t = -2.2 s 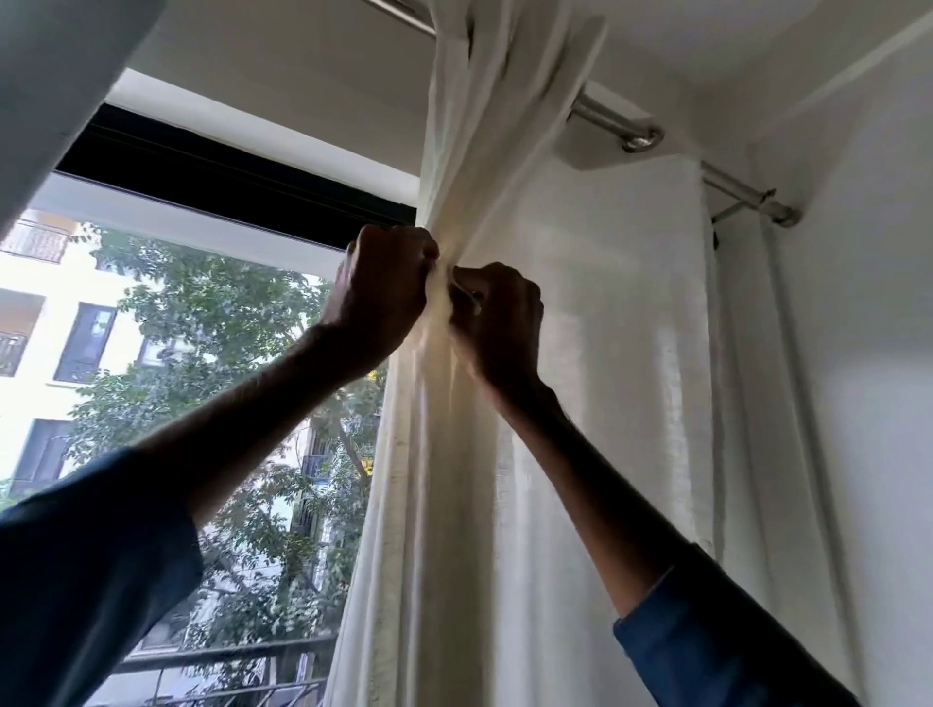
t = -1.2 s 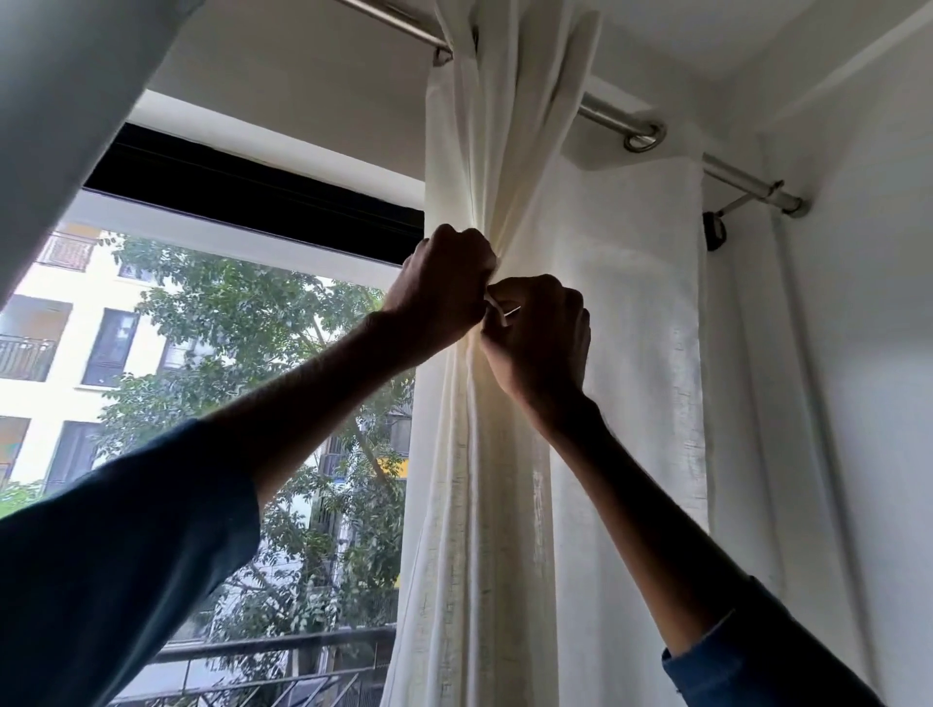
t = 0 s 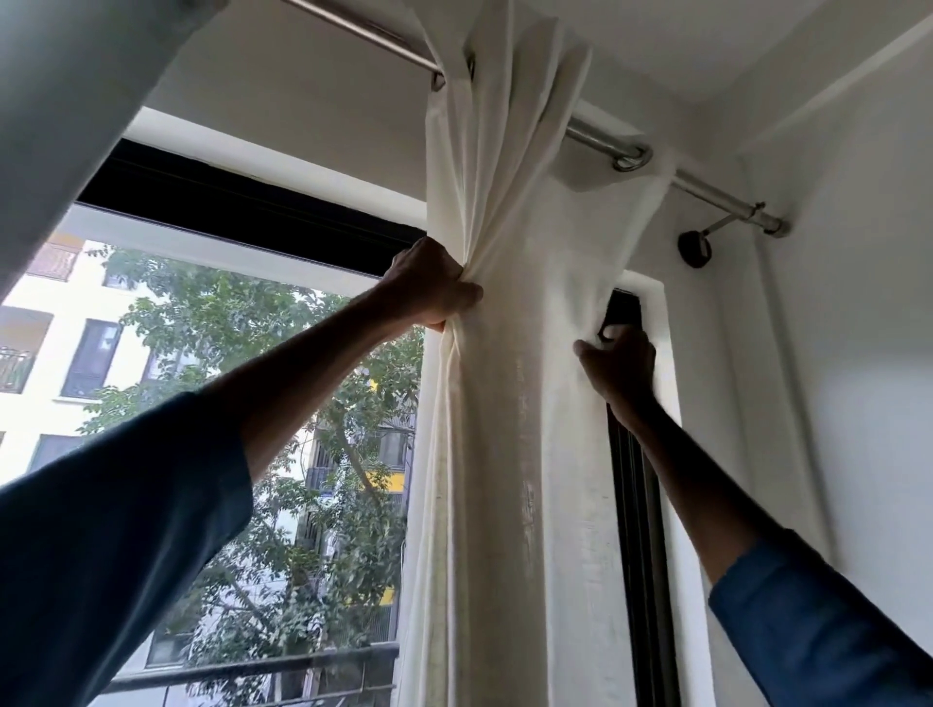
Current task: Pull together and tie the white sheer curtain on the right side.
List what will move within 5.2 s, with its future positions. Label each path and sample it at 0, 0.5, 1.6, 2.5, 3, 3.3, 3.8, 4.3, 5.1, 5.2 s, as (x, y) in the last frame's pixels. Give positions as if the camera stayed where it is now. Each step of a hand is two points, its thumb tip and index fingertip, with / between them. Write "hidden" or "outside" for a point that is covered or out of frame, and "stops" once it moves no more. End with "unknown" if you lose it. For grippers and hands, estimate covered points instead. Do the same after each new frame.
white sheer curtain: (503, 394) (426, 402) (470, 443) (458, 689) outside outside outside outside outside outside
left hand: (479, 290)/(465, 295) (414, 285)/(387, 295) (489, 328)/(475, 329) (460, 499)/(442, 482) outside outside outside outside outside outside
right hand: (575, 343)/(599, 355) (443, 296)/(448, 307) (486, 360)/(507, 354) (455, 556)/(464, 548) outside outside outside outside outside outside

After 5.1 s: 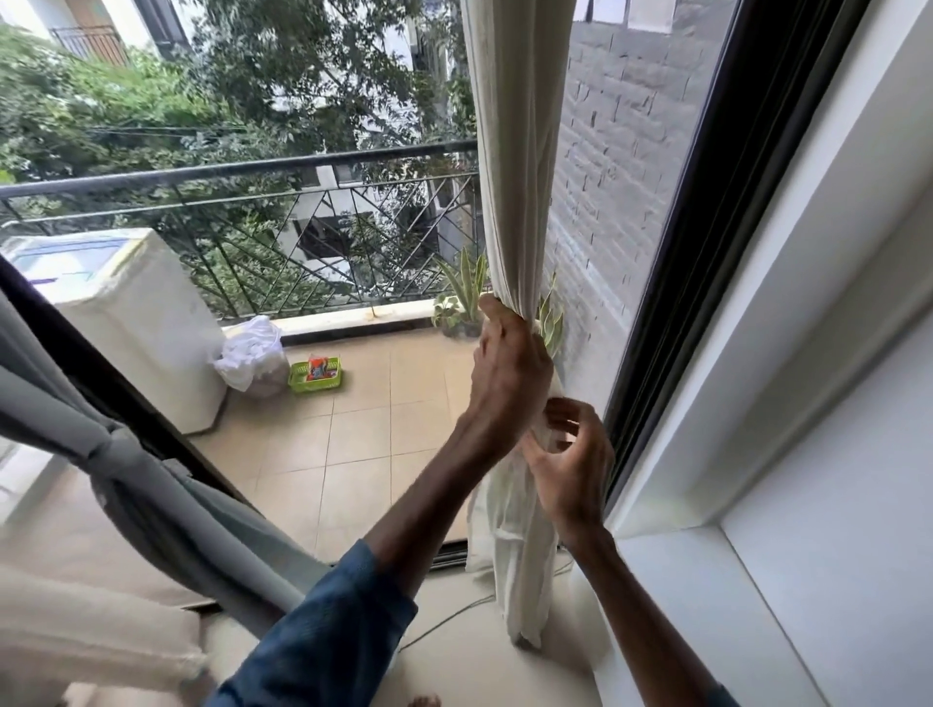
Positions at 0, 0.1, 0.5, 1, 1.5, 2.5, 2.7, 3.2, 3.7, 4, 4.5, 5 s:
white sheer curtain: (516, 292) (516, 300) (503, 308) (494, 311) (483, 338) (489, 357) (479, 347) (485, 339) (467, 340) (462, 341) (472, 355) (488, 362)
left hand: (522, 329)/(478, 289) (520, 332)/(486, 295) (510, 334)/(480, 300) (496, 337)/(465, 297) (485, 369)/(479, 376) (480, 389)/(476, 395) (475, 378)/(465, 389) (486, 369)/(478, 372) (474, 360)/(447, 383) (466, 362)/(438, 391) (468, 405)/(474, 396) (478, 412)/(484, 400)
right hand: (517, 425)/(549, 408) (524, 430)/(544, 414) (510, 452)/(519, 454) (499, 432)/(494, 432) (502, 442)/(504, 431) (488, 401)/(499, 399) (498, 410)/(507, 396) (454, 431)/(464, 422) (451, 442)/(447, 414) (479, 435)/(472, 424) (532, 408)/(517, 409) (474, 421)/(485, 416)

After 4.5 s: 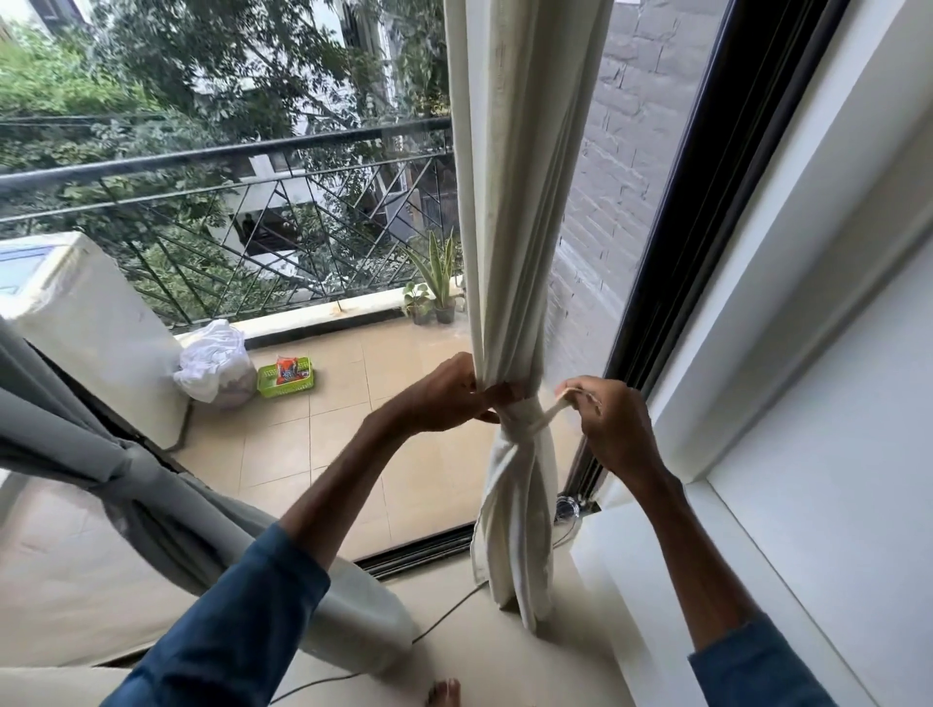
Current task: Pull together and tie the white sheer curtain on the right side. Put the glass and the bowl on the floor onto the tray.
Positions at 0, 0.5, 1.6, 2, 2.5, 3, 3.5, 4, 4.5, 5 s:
white sheer curtain: (509, 343) (525, 348) (508, 317) (506, 315) (515, 318) (511, 322) (515, 334) (490, 323) (257, 550) (257, 550)
left hand: (516, 394)/(516, 384) (530, 400)/(527, 387) (514, 346)/(498, 369) (511, 339)/(489, 353) (529, 354)/(499, 385) (522, 362)/(489, 392) (528, 379)/(520, 399) (496, 357)/(480, 363) (555, 505)/(545, 519) (577, 508)/(566, 510)
right hand: (573, 390)/(557, 392) (513, 409)/(522, 402) (507, 447)/(519, 434) (502, 430)/(496, 409) (529, 389)/(527, 378) (520, 388)/(521, 379) (513, 392)/(539, 379) (495, 379)/(514, 369) (586, 479)/(584, 490) (595, 512)/(590, 511)

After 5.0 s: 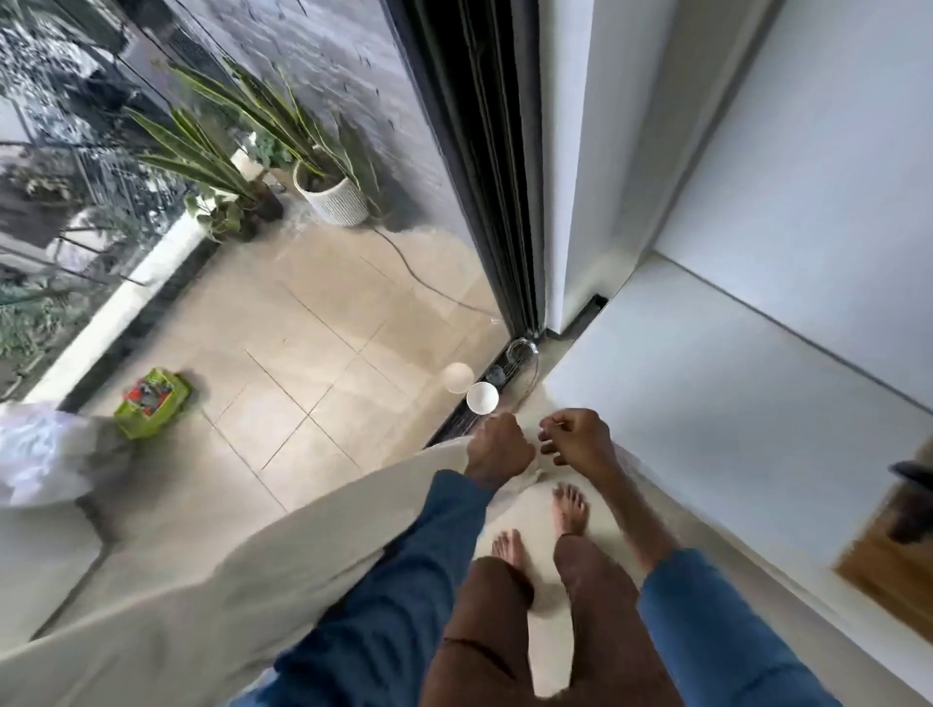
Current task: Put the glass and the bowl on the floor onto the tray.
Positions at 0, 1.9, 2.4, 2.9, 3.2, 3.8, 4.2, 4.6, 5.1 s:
small clear glass: (497, 375) (490, 371) (479, 425) (532, 513) (567, 695) outside outside outside outside
clear glass bowl: (522, 354) (521, 358) (519, 405) (611, 541) outside outside outside outside outside
left hand: (524, 441)/(513, 447) (481, 405)/(485, 400) (465, 435)/(466, 446) (513, 519)/(506, 535) (549, 689)/outside outside outside outside outside
right hand: (548, 427)/(541, 432) (523, 369)/(520, 374) (519, 423)/(511, 429) (602, 565)/(589, 569) outside outside outside outside outside

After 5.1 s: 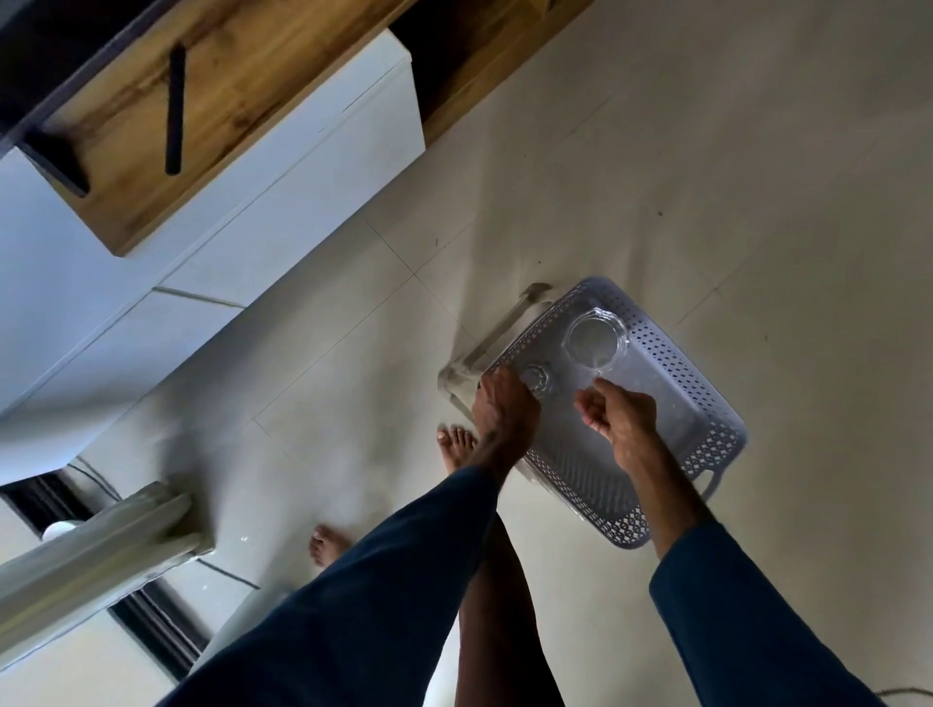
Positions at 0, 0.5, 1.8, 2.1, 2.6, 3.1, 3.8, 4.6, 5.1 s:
small white bowl: (61, 531) (61, 531) (61, 531) (61, 531) (61, 531) (61, 540) outside outside (370, 538)
left hand: (511, 391)/(515, 387) (332, 478)/(340, 474) outside outside outside (52, 572)/(57, 570) outside/(8, 591) outside (254, 650)/(271, 627)
right hand: (591, 388)/(584, 396) (397, 440)/(394, 448) outside outside outside (60, 532)/(87, 529) (4, 552)/(24, 560) outside (391, 582)/(388, 605)

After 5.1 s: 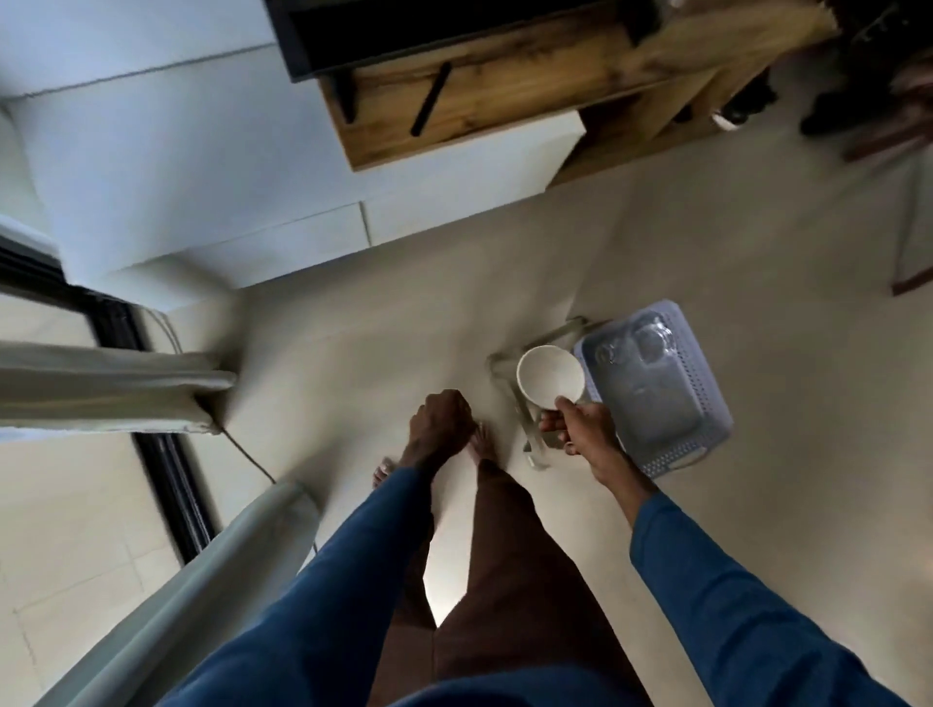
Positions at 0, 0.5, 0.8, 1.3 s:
small white bowl: (550, 376) (642, 390) (631, 390) (653, 389)
left hand: (464, 416)/(466, 413) (582, 415)/(578, 407) (595, 409)/(593, 386) (605, 419)/(605, 409)
right hand: (559, 402)/(546, 419) (643, 416)/(632, 419) (632, 410)/(623, 415) (642, 417)/(632, 424)

